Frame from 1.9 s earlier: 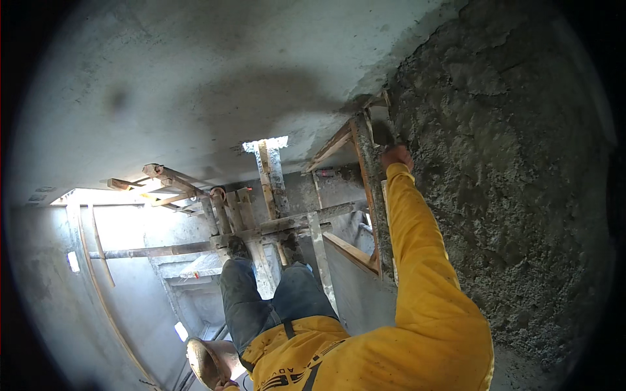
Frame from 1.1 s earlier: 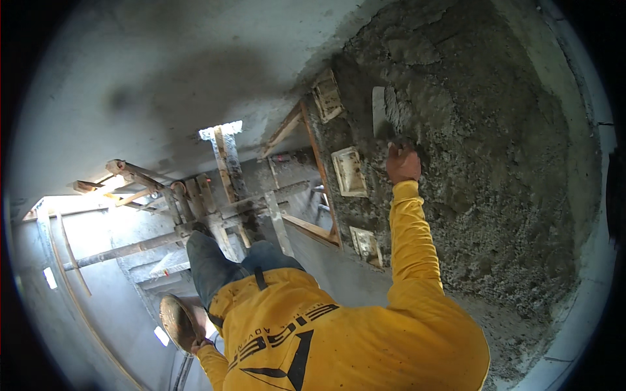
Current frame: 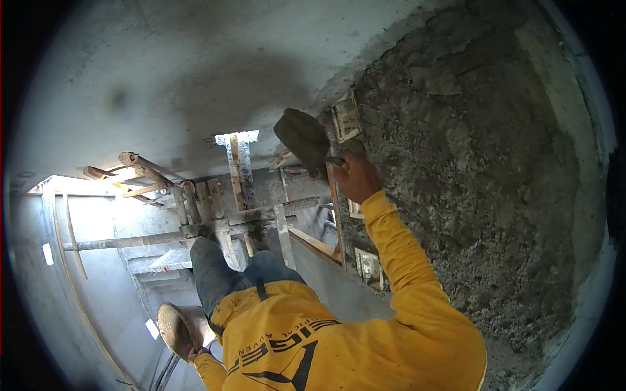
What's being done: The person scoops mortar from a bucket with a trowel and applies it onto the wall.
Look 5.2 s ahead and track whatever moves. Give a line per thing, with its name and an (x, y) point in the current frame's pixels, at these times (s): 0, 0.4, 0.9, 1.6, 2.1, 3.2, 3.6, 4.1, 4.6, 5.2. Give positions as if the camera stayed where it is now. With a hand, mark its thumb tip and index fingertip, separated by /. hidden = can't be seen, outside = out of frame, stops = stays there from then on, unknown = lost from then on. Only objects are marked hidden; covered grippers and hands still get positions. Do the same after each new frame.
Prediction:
plastic mortar bucket: (182, 330) (181, 345) (183, 342) (177, 322) (174, 304) (139, 240) (147, 211) (168, 203) (167, 173) (139, 163)
steel trowel with wooden handle: (306, 142) (370, 100) (346, 108) (397, 76) (449, 92) (359, 170) (189, 207) (177, 168) (174, 172) (160, 189)
left hand: (188, 334)/(185, 329) (171, 337)/(169, 331) (176, 331)/(174, 326) (174, 310)/(173, 305) (175, 293)/(174, 288) (130, 262)/(127, 256) (121, 227)/(121, 219) (142, 205)/(142, 201) (140, 177)/(140, 170) (112, 171)/(106, 174)
right hand: (338, 165)/(344, 158) (376, 124)/(380, 124) (354, 122)/(361, 127) (406, 99)/(413, 108) (460, 123)/(468, 128) (357, 222)/(363, 217) (230, 243)/(224, 234) (195, 203)/(199, 193) (192, 191)/(198, 189) (190, 207)/(192, 195)

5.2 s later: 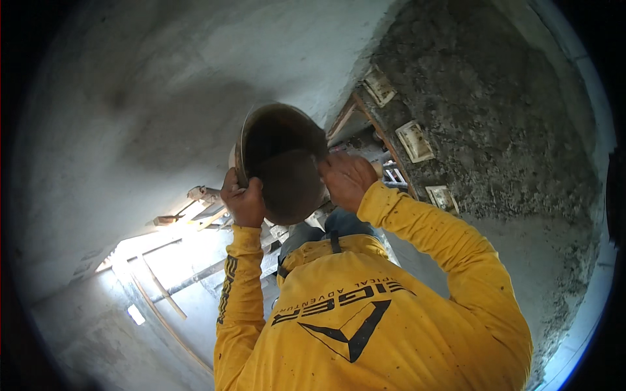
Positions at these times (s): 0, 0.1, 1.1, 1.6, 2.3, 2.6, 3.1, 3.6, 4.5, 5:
plastic mortar bucket: (280, 162) (285, 166) (323, 144) (309, 138) (302, 131) (296, 148) (293, 158) (285, 174) (303, 166) (271, 202)
steel trowel with wooden handle: (298, 176) (305, 158) (346, 129) (310, 138) (324, 166) (303, 141) (318, 142) (373, 77) (425, 64) (472, 59)
left hand: (256, 177)/(249, 182) (262, 179)/(255, 184) (301, 162)/(292, 169) (282, 162)/(277, 162) (297, 155)/(291, 159) (279, 168)/(276, 170) (274, 182)/(265, 176) (263, 197)/(257, 188) (274, 190)/(269, 182) (251, 227)/(244, 218)
right hand: (328, 179)/(327, 170) (335, 169)/(335, 160) (383, 149)/(386, 148) (342, 159)/(344, 150) (344, 171)/(353, 172) (341, 163)/(350, 169) (364, 160)/(371, 154) (420, 101)/(416, 109) (444, 79)/(450, 77) (489, 83)/(497, 82)

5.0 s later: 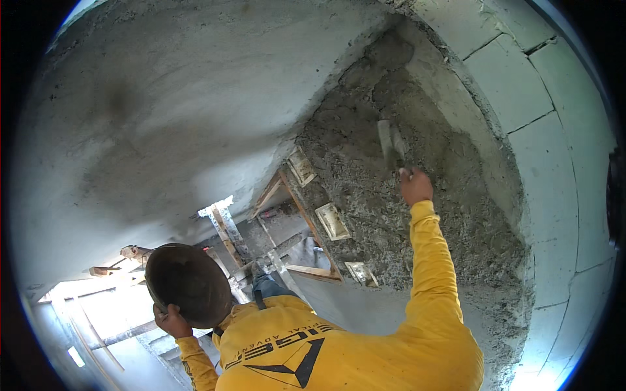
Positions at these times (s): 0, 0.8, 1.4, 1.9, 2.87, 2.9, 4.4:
plastic mortar bucket: (189, 285) (194, 275) (211, 255) (219, 248) (223, 252) (221, 251) (212, 265)
steel trowel with wooden handle: (389, 147) (366, 123) (232, 236) (243, 248) (232, 252) (235, 251) (364, 80)
left hand: (172, 307)/(166, 298) (175, 296)/(169, 288) (190, 269)/(186, 266) (212, 264)/(205, 272) (201, 275)/(197, 269) (200, 274)/(195, 268) (192, 288)/(186, 278)
right hand: (404, 171)/(414, 167) (375, 147)/(375, 153) (272, 247)/(267, 238) (269, 250)/(273, 249) (271, 271)/(278, 264) (272, 270)/(280, 262) (382, 100)/(390, 99)

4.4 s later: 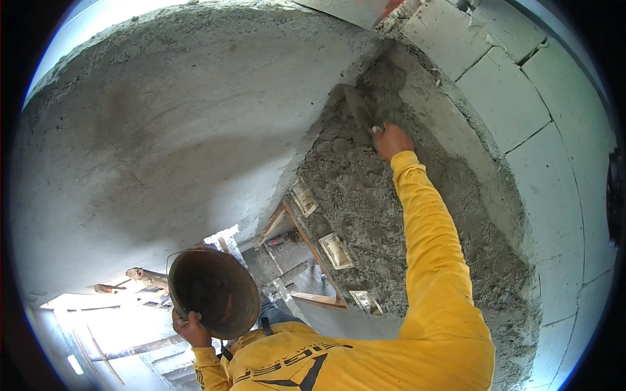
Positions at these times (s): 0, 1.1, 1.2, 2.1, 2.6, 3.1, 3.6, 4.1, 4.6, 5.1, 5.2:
plastic mortar bucket: (213, 293) (196, 304) (195, 303) (208, 293) (220, 282) (227, 271) (230, 284) (231, 275) (238, 276) (257, 269) (255, 270)
steel trowel with wooden handle: (359, 110) (394, 129) (363, 121) (291, 263) (225, 267) (240, 278) (229, 289) (240, 278) (417, 219) (385, 226) (381, 225)
left hand: (193, 314)/(187, 304) (177, 323)/(169, 312) (176, 321)/(167, 311) (189, 310)/(183, 304) (196, 294)/(190, 297) (216, 289)/(208, 294) (206, 303)/(201, 289) (207, 292)/(205, 289) (210, 288)/(207, 278) (225, 278)/(226, 270) (223, 280)/(223, 270)
right hand: (377, 130)/(386, 128) (423, 159)/(432, 158) (397, 157)/(402, 153) (318, 291)/(318, 287) (249, 290)/(243, 275) (255, 285)/(259, 285) (248, 310)/(253, 307) (273, 303)/(283, 291) (441, 245)/(440, 251) (404, 250)/(412, 246) (397, 248)/(406, 245)

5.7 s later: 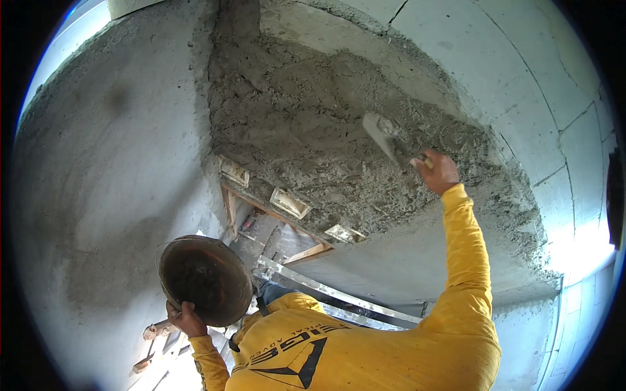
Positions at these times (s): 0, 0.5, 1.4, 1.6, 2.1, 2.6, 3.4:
plastic mortar bucket: (205, 281) (208, 283) (209, 278) (207, 274) (204, 273) (206, 255) (209, 265)
steel trowel with wooden handle: (385, 140) (429, 133) (278, 196) (218, 256) (214, 280) (227, 237) (206, 257)
left hand: (188, 304)/(181, 295) (190, 307)/(183, 296) (190, 303)/(181, 297) (185, 296)/(180, 286) (180, 292)/(176, 284) (200, 276)/(193, 280) (196, 297)/(188, 285)
right hand: (414, 162)/(423, 153) (460, 160)/(470, 155) (320, 230)/(317, 219) (275, 265)/(261, 253) (240, 280)/(239, 274) (244, 244)/(245, 232) (238, 274)/(246, 277)

